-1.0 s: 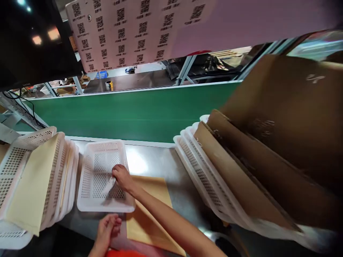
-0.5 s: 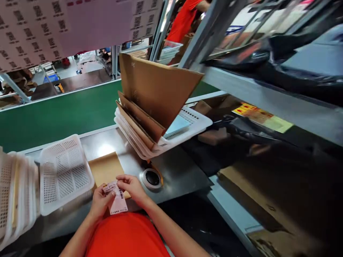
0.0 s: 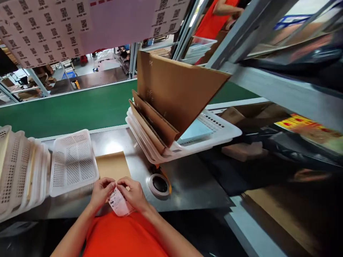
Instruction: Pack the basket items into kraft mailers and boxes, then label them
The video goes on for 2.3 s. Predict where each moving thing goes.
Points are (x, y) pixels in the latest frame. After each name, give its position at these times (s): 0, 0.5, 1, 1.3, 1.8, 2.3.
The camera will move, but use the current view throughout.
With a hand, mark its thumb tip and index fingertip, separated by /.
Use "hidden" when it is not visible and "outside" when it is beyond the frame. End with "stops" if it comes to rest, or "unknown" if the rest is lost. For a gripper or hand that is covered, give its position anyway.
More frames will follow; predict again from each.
white printed shipping label: (119, 202) (119, 203) (116, 195) (117, 203) (116, 192) (112, 188)
white label backing paper: hidden hidden hidden hidden (99, 223) (106, 226)
left hand: (116, 183)/(115, 184) (117, 185)/(116, 188) (117, 182)/(118, 185) (117, 187)/(116, 192) (91, 214)/(94, 217) (108, 215)/(108, 219)
right hand: (118, 185)/(116, 187) (116, 186)/(113, 187) (119, 184)/(116, 186) (121, 194)/(118, 197) (117, 180)/(122, 179) (115, 179)/(116, 177)

